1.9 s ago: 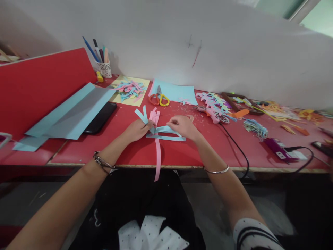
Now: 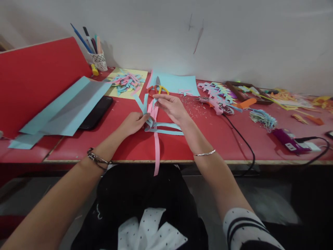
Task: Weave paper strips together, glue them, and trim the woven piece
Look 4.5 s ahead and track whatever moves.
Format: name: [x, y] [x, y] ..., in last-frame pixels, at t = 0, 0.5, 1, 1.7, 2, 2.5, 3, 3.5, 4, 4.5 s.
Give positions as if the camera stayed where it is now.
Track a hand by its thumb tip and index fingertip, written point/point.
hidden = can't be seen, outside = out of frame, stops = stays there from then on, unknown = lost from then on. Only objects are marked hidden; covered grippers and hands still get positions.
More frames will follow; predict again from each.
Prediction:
long pink paper strip: [157, 144] [157, 144] [157, 144] [157, 144] [155, 144] [159, 142] [187, 140] [196, 131] [188, 126] [182, 130]
right hand: [157, 100]/[151, 98] [156, 101]/[149, 98] [150, 108]/[142, 102] [165, 120]/[162, 118] [164, 138]/[153, 140] [160, 139]/[157, 140] [190, 140]/[183, 141] [198, 127]/[191, 128] [183, 123]/[182, 122] [194, 124]/[184, 125]

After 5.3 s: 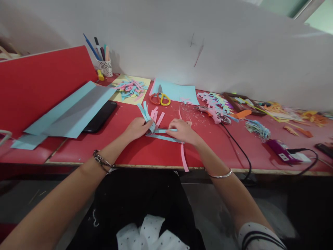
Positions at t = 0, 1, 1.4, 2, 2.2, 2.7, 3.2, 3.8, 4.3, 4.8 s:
left hand: [153, 121]/[150, 132] [152, 121]/[147, 132] [152, 121]/[149, 131] [153, 119]/[156, 125] [154, 118]/[155, 126] [155, 120]/[156, 127] [155, 120]/[156, 126] [156, 121]/[156, 128] [157, 121]/[156, 128] [156, 121]/[154, 130]
right hand: [166, 130]/[170, 134] [171, 143]/[168, 137] [171, 134]/[165, 129] [180, 131]/[172, 132] [178, 136]/[170, 136] [176, 144]/[168, 140] [175, 133]/[175, 137] [178, 130]/[166, 123] [167, 132]/[163, 133] [156, 139]/[152, 140]

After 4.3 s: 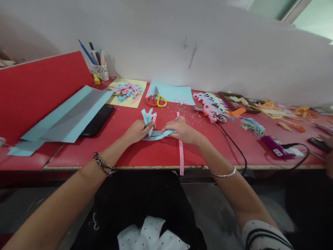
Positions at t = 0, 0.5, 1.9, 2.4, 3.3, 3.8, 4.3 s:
left hand: [153, 123]/[153, 129] [152, 123]/[151, 131] [155, 132]/[152, 135] [153, 125]/[153, 133] stops
right hand: [164, 133]/[160, 134] [153, 140]/[149, 142] [151, 122]/[148, 121] [160, 137]/[159, 137] [165, 135]/[163, 133] [157, 135]/[157, 134] [161, 133]/[156, 130]

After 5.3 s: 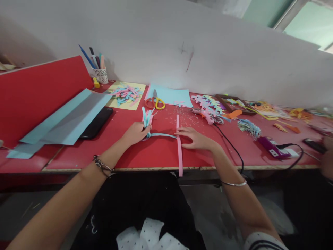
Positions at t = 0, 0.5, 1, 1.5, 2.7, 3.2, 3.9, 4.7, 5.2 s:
long pink paper strip: [179, 143] [182, 140] [160, 147] [152, 148] [149, 149] [149, 149] [149, 149] [149, 149] [150, 145]
left hand: [149, 127]/[145, 135] [150, 126]/[146, 134] [151, 126]/[144, 133] [151, 127]/[145, 135] [152, 135]/[150, 133] [148, 130]/[150, 135] [148, 124]/[152, 128] [151, 127]/[146, 132] [150, 126]/[144, 133]
right hand: [182, 144]/[174, 136] [182, 134]/[175, 136] [158, 141]/[152, 144] [153, 143]/[147, 145] [156, 132]/[153, 131] [164, 126]/[166, 121] [158, 115]/[159, 115] [153, 143]/[149, 137] [148, 143]/[145, 146]

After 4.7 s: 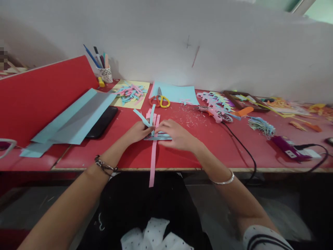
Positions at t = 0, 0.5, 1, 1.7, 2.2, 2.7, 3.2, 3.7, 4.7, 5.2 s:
long pink paper strip: [154, 149] [155, 145] [159, 121] hidden hidden hidden hidden hidden hidden hidden
left hand: [155, 126]/[151, 131] [154, 125]/[148, 132] [154, 125]/[151, 131] [158, 134]/[157, 130] [152, 141]/[152, 135] [156, 138]/[151, 136] [156, 135]/[149, 135] [149, 132]/[144, 136] [151, 142]/[153, 140] [154, 136]/[154, 133]
right hand: [157, 142]/[154, 137] [152, 143]/[150, 145] [155, 130]/[156, 132] [183, 108]/[186, 106] [165, 125]/[162, 125] [168, 127]/[164, 128] [166, 126]/[158, 121] [162, 137]/[158, 138] [158, 138]/[156, 140] [157, 139]/[155, 139]

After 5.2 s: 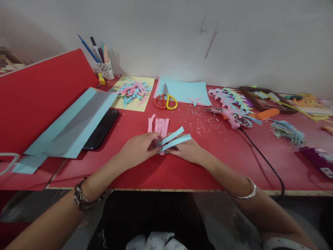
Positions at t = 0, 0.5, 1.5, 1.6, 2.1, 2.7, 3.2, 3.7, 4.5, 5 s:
left hand: [159, 147]/[159, 142] [167, 139]/[160, 142] [153, 136]/[148, 143] [151, 136]/[147, 143] [151, 138]/[148, 144] [152, 140]/[148, 146] [153, 140]/[151, 146] [157, 142]/[154, 146] [158, 142]/[156, 146] [162, 142]/[161, 147]
right hand: [163, 150]/[160, 149] [163, 150]/[164, 149] [170, 147]/[167, 150] [172, 144]/[169, 147] [172, 142]/[170, 145] [171, 144]/[169, 147] [167, 157]/[164, 138] [165, 155]/[167, 147] [171, 148]/[173, 150] [170, 148]/[169, 147]

